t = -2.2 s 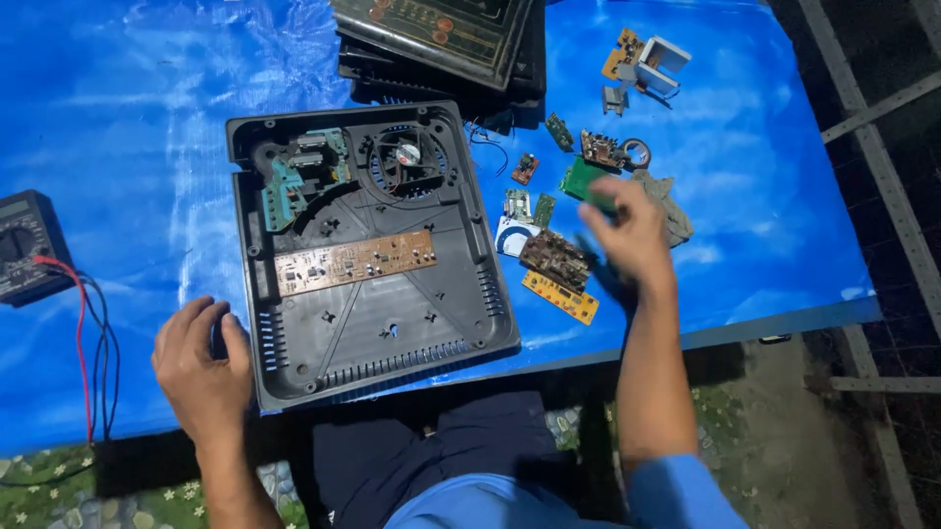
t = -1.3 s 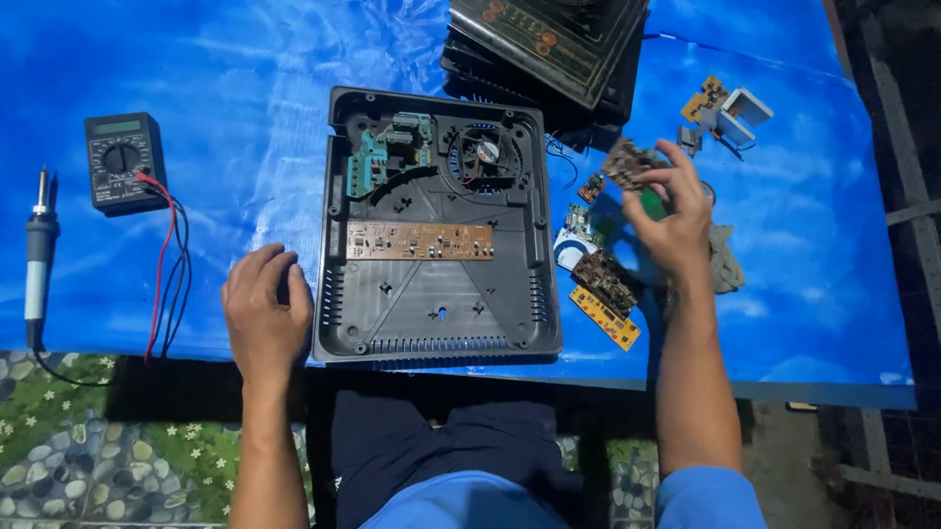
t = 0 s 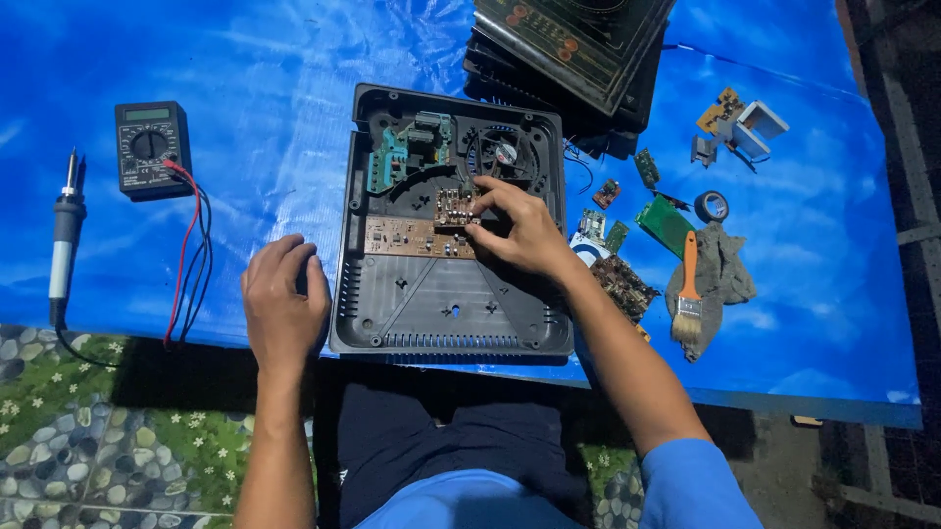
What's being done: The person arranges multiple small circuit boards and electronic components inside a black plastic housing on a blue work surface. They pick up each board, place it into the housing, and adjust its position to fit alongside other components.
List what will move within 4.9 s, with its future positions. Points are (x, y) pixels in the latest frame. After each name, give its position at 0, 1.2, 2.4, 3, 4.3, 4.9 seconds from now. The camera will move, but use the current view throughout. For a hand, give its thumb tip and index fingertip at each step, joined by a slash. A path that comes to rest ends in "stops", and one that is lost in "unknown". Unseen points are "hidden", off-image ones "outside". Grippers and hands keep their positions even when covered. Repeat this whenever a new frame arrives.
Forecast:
small square brown circuit board: (457, 207) (451, 198) (457, 197) (448, 203) (527, 287) (503, 317)
right hand: (469, 227)/(476, 211) (470, 219)/(471, 189) (470, 214)/(470, 206) (460, 220)/(462, 212) (548, 305)/(546, 296) (521, 336)/(521, 327)

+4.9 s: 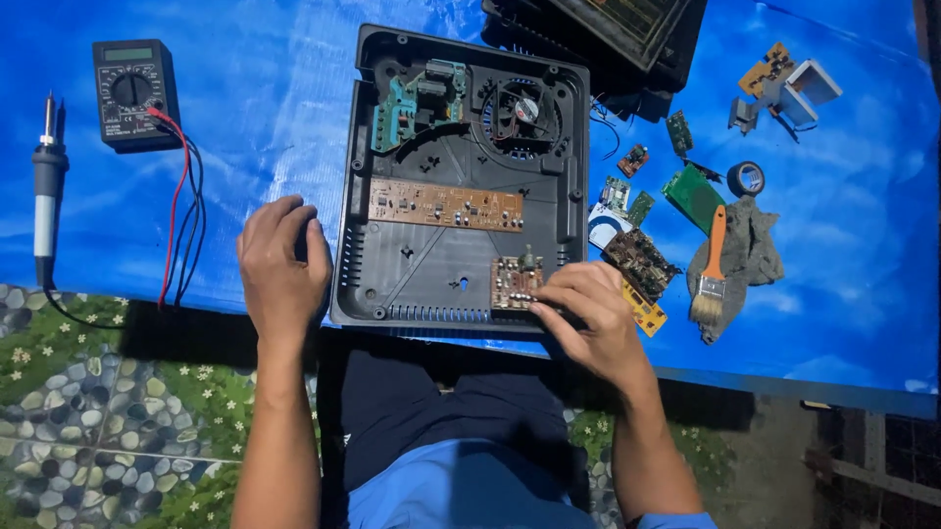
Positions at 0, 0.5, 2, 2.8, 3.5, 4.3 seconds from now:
small square brown circuit board: (516, 284) (429, 289) (414, 290) stops
right hand: (534, 303)/(535, 294) (445, 310)/(446, 300) (457, 283)/(452, 277) (429, 290)/(426, 255) (428, 285)/(424, 260) (438, 281)/(434, 257)

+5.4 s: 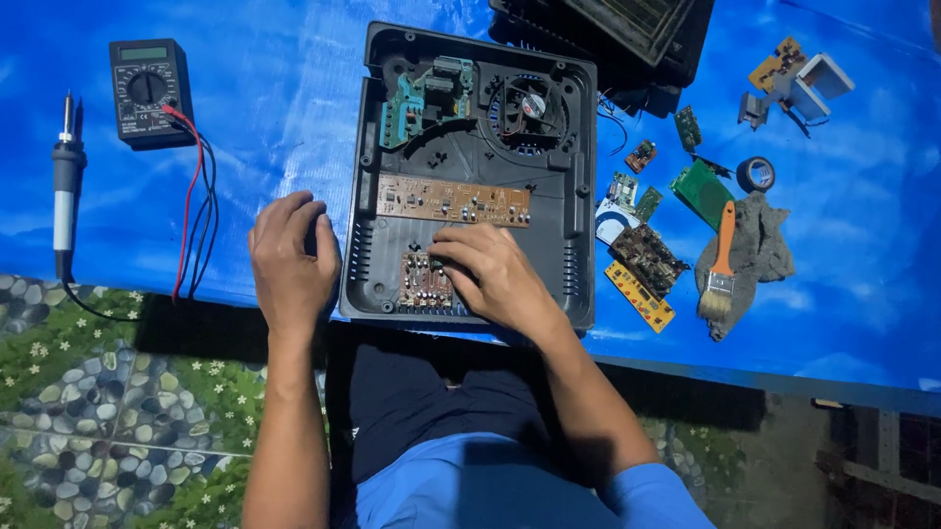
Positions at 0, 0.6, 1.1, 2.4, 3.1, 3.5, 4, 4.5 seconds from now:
dark rectangular circuit board: (648, 262) (648, 262) (648, 262) (670, 251) (483, 245) (480, 243) (543, 236) (726, 263)
right hand: (448, 268)/(431, 250) (448, 267)/(432, 249) (487, 255)/(479, 229) (640, 256)/(668, 230) (472, 261)/(463, 238) (471, 259)/(466, 235) (522, 252)/(524, 226) (698, 271)/(725, 257)

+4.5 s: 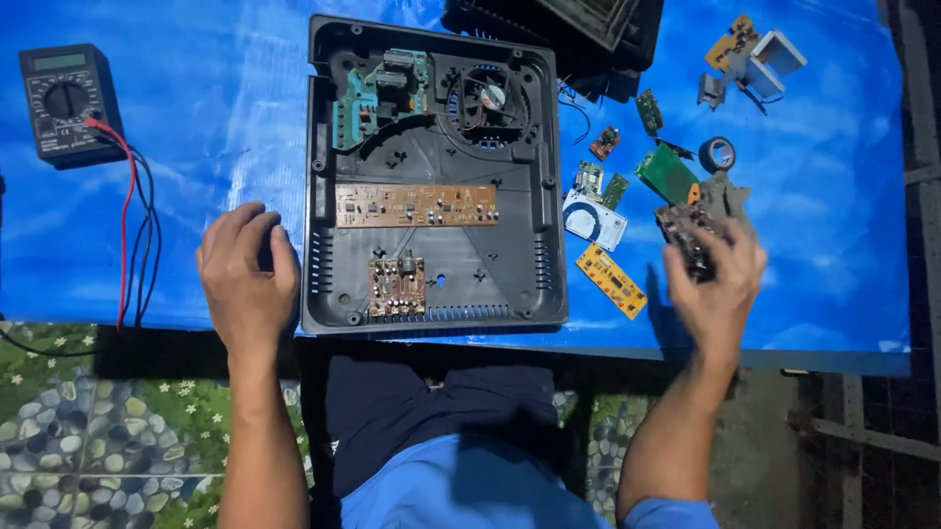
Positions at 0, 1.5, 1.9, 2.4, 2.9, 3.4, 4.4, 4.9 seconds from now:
narrow yellow circuit board: (612, 281) (433, 239) (423, 239) (416, 237) (417, 237) (421, 238) (436, 240) (437, 240)
right hand: (665, 249)/(690, 233) (452, 256)/(451, 220) (441, 255)/(436, 232) (438, 251)/(431, 231) (440, 244)/(430, 229) (449, 251)/(437, 231) (477, 259)/(469, 246) (479, 253)/(469, 245)

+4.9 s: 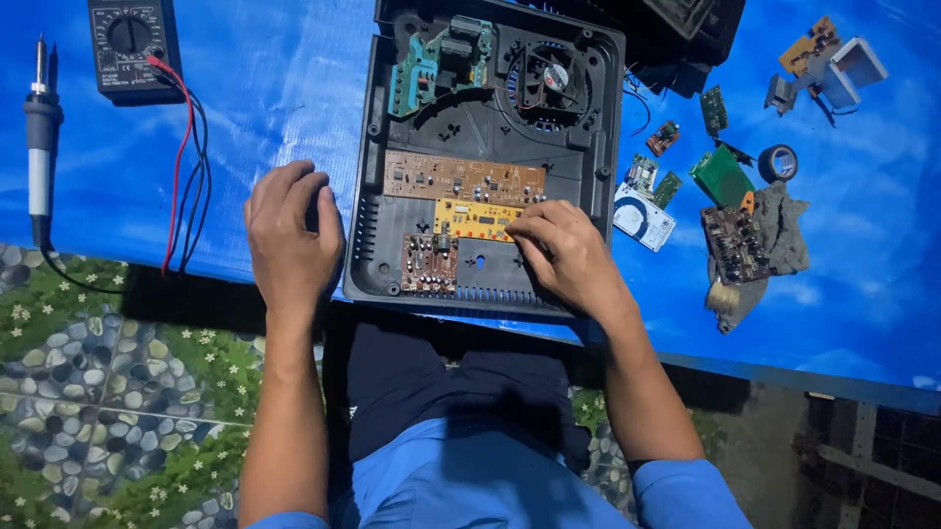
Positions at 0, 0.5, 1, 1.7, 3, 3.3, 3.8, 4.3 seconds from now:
right hand: (518, 238)/(509, 229) (517, 235)/(508, 225) (520, 234)/(509, 225) (513, 194)/(512, 172) (515, 174)/(516, 170) (517, 187)/(515, 175) (525, 178)/(520, 170) (518, 227)/(516, 211)

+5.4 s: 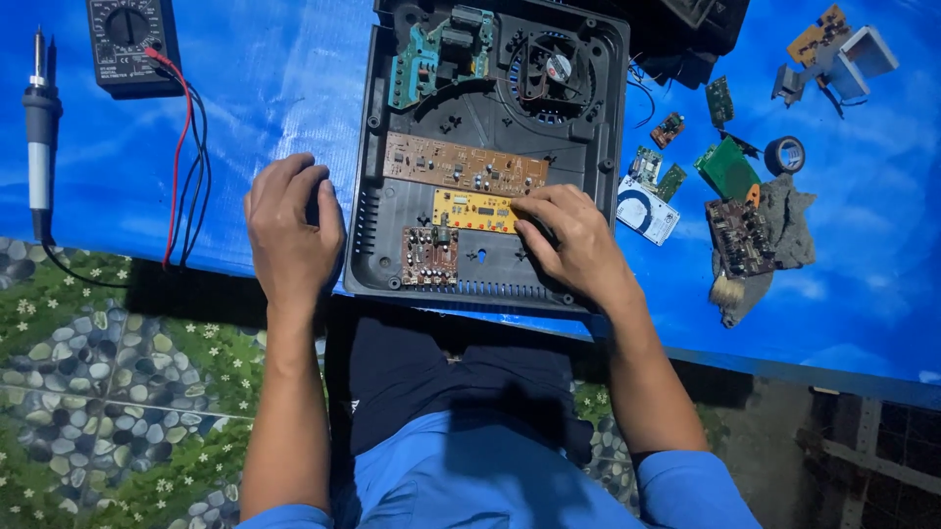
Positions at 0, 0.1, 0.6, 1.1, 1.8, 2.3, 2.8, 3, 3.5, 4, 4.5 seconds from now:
right hand: (519, 223)/(515, 205) (518, 222)/(516, 206) (525, 226)/(514, 220) (521, 224)/(513, 214) (460, 248)/(454, 229) (501, 229)/(496, 209) (502, 232)/(495, 217) (514, 217)/(509, 205) (539, 191)/(541, 172) (538, 193)/(534, 183) (536, 191)/(536, 183)

